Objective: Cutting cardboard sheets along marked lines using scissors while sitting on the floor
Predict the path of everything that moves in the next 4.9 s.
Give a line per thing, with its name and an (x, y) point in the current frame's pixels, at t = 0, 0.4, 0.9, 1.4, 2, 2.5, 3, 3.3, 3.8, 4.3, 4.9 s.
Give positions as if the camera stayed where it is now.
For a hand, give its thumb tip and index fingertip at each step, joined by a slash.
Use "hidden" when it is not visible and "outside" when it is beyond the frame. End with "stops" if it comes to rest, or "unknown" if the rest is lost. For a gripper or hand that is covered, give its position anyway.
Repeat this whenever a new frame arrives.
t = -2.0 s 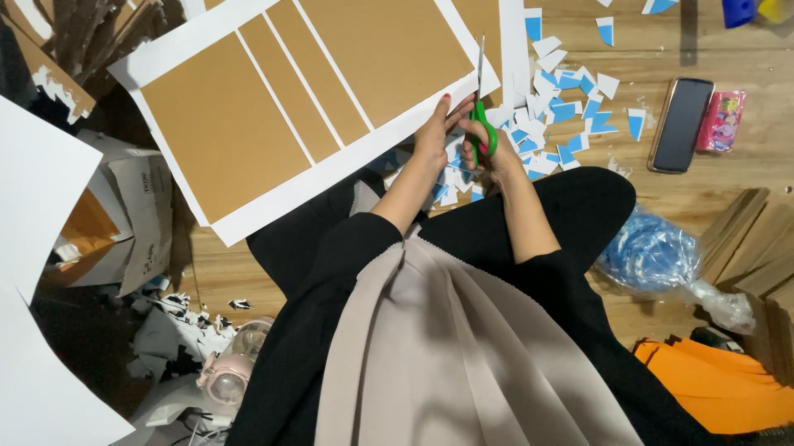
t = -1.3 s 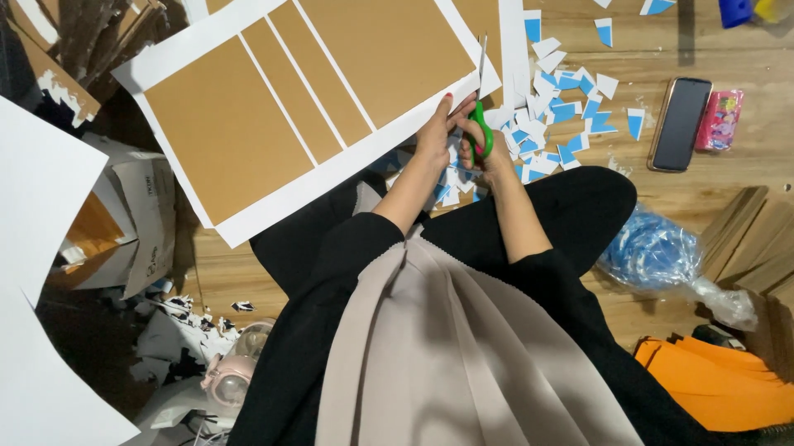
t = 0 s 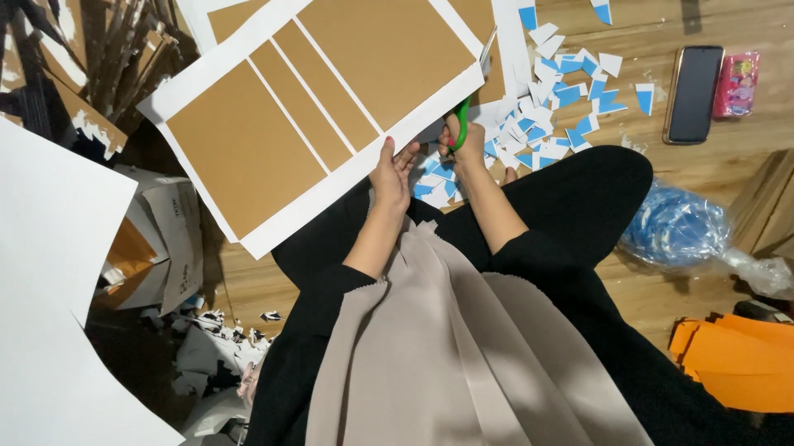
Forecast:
green-handled scissors: (466, 107) (533, 74) (527, 79) (511, 100) (500, 84) (443, 82) (446, 97) (448, 138) (445, 121) (444, 120) (445, 113)
white sheet with brown cardboard panels: (323, 99) (326, 112) (338, 68) (316, 65) (284, 41) (290, 23) (304, 60) (313, 64) stops
left hand: (387, 136)/(399, 143) (388, 175)/(388, 166) (344, 150)/(336, 146) (283, 120)/(267, 121) (165, 9)/outside (303, 113)/(310, 114) (387, 91)/(396, 90) (400, 92)/(408, 89) (404, 99)/(414, 96) stops
right hand: (448, 112)/(447, 132) (518, 66)/(496, 83) (481, 95)/(496, 109) (466, 109)/(483, 121) (448, 90)/(451, 98) (401, 93)/(413, 102) (423, 114)/(424, 133) (431, 148)/(436, 177) (430, 135)/(438, 163) (431, 134)/(440, 161) (431, 127)/(437, 154)

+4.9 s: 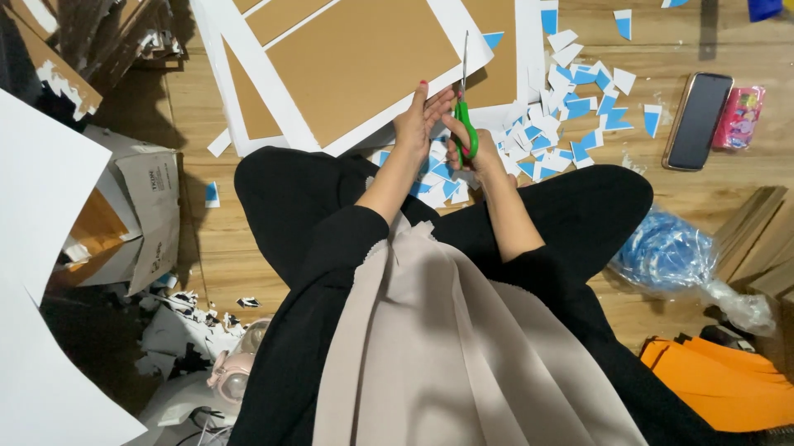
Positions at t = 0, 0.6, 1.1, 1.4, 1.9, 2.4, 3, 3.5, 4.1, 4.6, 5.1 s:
green-handled scissors: (463, 104) (463, 100) (466, 95) (473, 93) (475, 92) (474, 93) (487, 88) (488, 92) (527, 88) (501, 83) (468, 96)
white sheet with brown cardboard panels: (331, 33) (332, 31) (337, 25) (339, 26) (336, 27) (337, 27) (339, 20) (346, 30) (339, 28) (353, 75) (351, 33)
left hand: (424, 85)/(432, 83) (425, 87)/(441, 90) (287, 86)/(266, 86) (292, 82)/(272, 96) (300, 89)/(288, 83) (301, 88)/(289, 85) (330, 105)/(307, 101) (343, 113)/(319, 108) (331, 113)/(309, 107) (237, 118)/(220, 93) outside
right hand: (447, 116)/(450, 146) (444, 111)/(447, 143) (445, 103)/(448, 137) (454, 108)/(460, 138) (459, 105)/(464, 135) (456, 106)/(462, 134) (464, 91)/(461, 119) (468, 95)/(461, 117) (504, 89)/(491, 107) (483, 83)/(466, 108) (452, 102)/(437, 123)

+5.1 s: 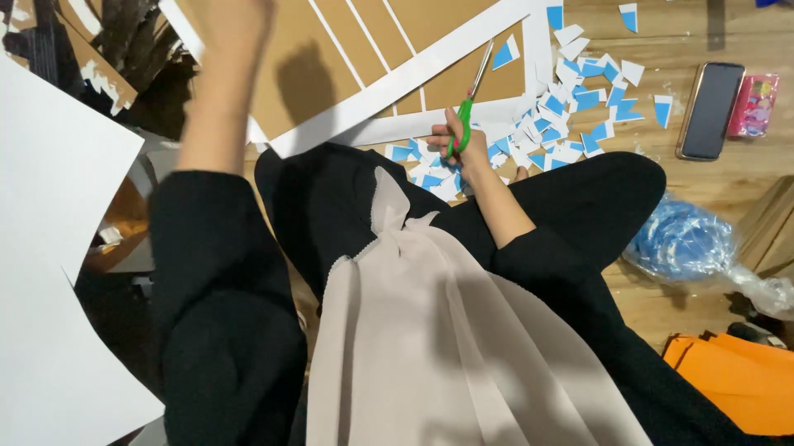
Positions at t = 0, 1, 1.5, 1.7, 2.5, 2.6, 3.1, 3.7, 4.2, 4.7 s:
green-handled scissors: (469, 103) (515, 100) (457, 89) (462, 103) (467, 114) (465, 136) (455, 132) (457, 127) (457, 126) (461, 121)
white sheet with brown cardboard panels: (354, 43) (335, 1) (248, 77) (235, 65) (254, 84) (265, 82) (291, 79) stops
left hand: (304, 6)/(299, 10) (298, 94)/(283, 101) (198, 162)/(193, 187) (286, 185)/(302, 180) (392, 113)/(405, 121) (397, 107)/(411, 114) (420, 100)/(434, 108) (423, 100)/(438, 108) stops
right hand: (452, 109)/(439, 129) (492, 92)/(472, 106) (428, 112)/(433, 115) (435, 121)/(435, 126) (446, 129)/(446, 146) (443, 149)/(443, 172) (438, 143)/(441, 170) (441, 139)/(447, 167) (442, 139)/(450, 168) (443, 132)/(451, 161)

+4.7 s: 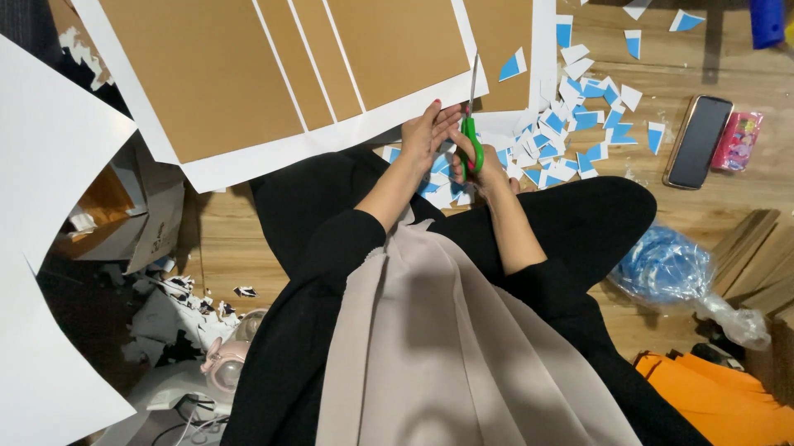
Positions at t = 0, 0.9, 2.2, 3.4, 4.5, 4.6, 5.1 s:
green-handled scissors: (470, 120) (466, 116) (472, 113) (500, 122) (548, 109) (539, 105) (551, 137)
white sheet with brown cardboard panels: (301, 62) (304, 61) (308, 60) (338, 63) (348, 64) (348, 67) (357, 50)
left hand: (434, 99)/(447, 109) (439, 98)/(451, 108) (443, 100)/(452, 110) (387, 125)/(388, 139) (275, 140)/(241, 122) (225, 138)/(169, 142) (251, 136)/(225, 113)
right hand: (451, 129)/(456, 160) (455, 123)/(458, 156) (456, 119)/(459, 151) (472, 116)/(462, 134) (512, 123)/(512, 127) (517, 124)/(530, 121) (462, 106)/(462, 108)

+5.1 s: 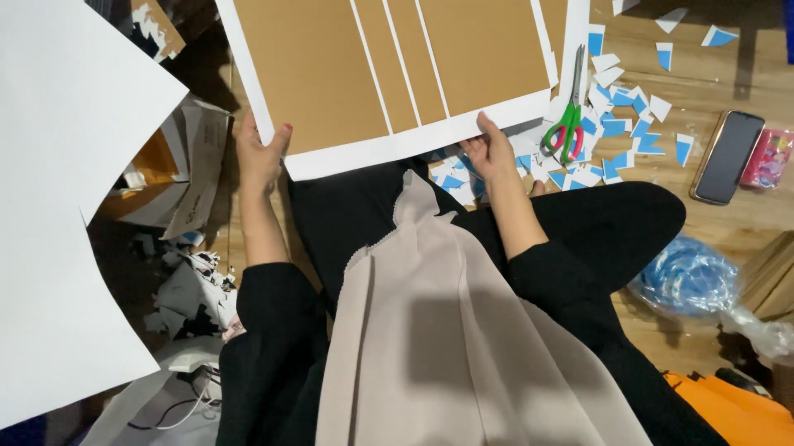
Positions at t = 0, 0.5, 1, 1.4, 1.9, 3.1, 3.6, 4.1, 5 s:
green-handled scissors: (572, 111) (572, 111) (572, 102) (572, 98) (567, 117) (597, 98) stops
white sheet with brown cardboard panels: (391, 56) (434, 33) hidden hidden hidden hidden hidden outside (417, 38)
left hand: (287, 126)/(265, 104) (295, 110)/(274, 80) unknown
right hand: (485, 114)/(485, 117) (515, 121)/(534, 111) outside (551, 117)/(567, 113) (557, 151)/(578, 136) (538, 109)/(558, 96) (533, 92)/(561, 87) (555, 74)/(578, 65) (522, 98)/(547, 81)

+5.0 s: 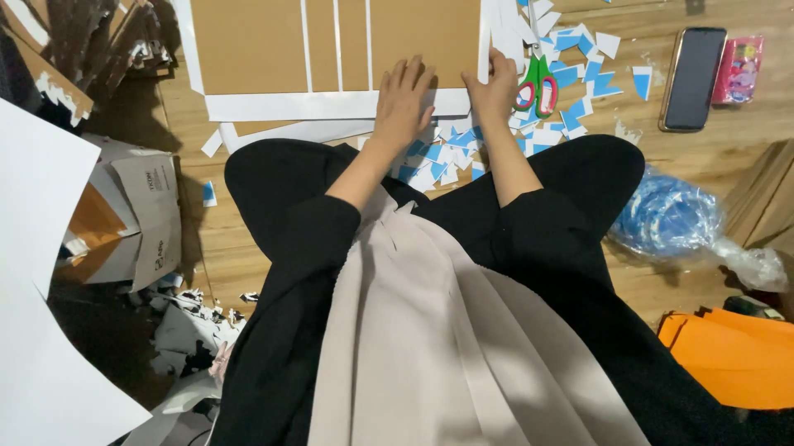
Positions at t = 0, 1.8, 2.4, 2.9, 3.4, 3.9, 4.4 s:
right hand: (466, 75)/(489, 51) (479, 76)/(469, 58) (463, 116)/(473, 52) (463, 97)/(469, 51) (477, 87)/(477, 45) (502, 76)/(490, 66) (485, 73)/(483, 76)

